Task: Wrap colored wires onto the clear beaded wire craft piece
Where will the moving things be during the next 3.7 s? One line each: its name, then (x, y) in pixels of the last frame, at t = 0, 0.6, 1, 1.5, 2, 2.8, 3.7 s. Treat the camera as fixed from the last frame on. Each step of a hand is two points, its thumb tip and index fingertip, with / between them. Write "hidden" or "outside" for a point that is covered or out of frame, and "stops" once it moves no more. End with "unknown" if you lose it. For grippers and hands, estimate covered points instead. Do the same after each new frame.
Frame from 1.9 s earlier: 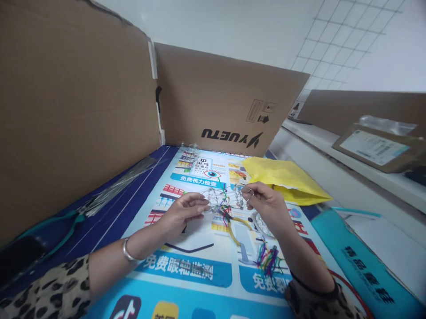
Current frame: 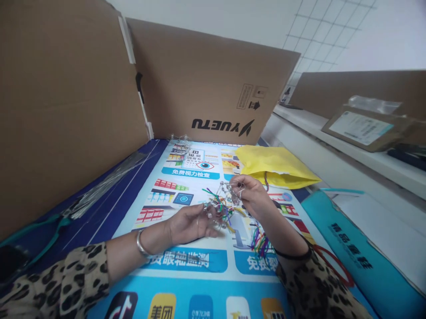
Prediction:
clear beaded wire craft piece with colored wires: (219, 207) (218, 198) (213, 192) (213, 192) (215, 198) (219, 200) (215, 201)
left hand: (204, 205)/(216, 211) (206, 195)/(202, 195) (200, 186)/(195, 186) (201, 187)/(197, 182) (203, 192)/(210, 193) (204, 207)/(214, 195) (202, 201)/(203, 199)
right hand: (232, 189)/(234, 187) (244, 189)/(245, 191) (242, 188)/(238, 191) (237, 187)/(237, 187) (235, 188)/(233, 186) (235, 191)/(234, 187) (241, 191)/(241, 193)

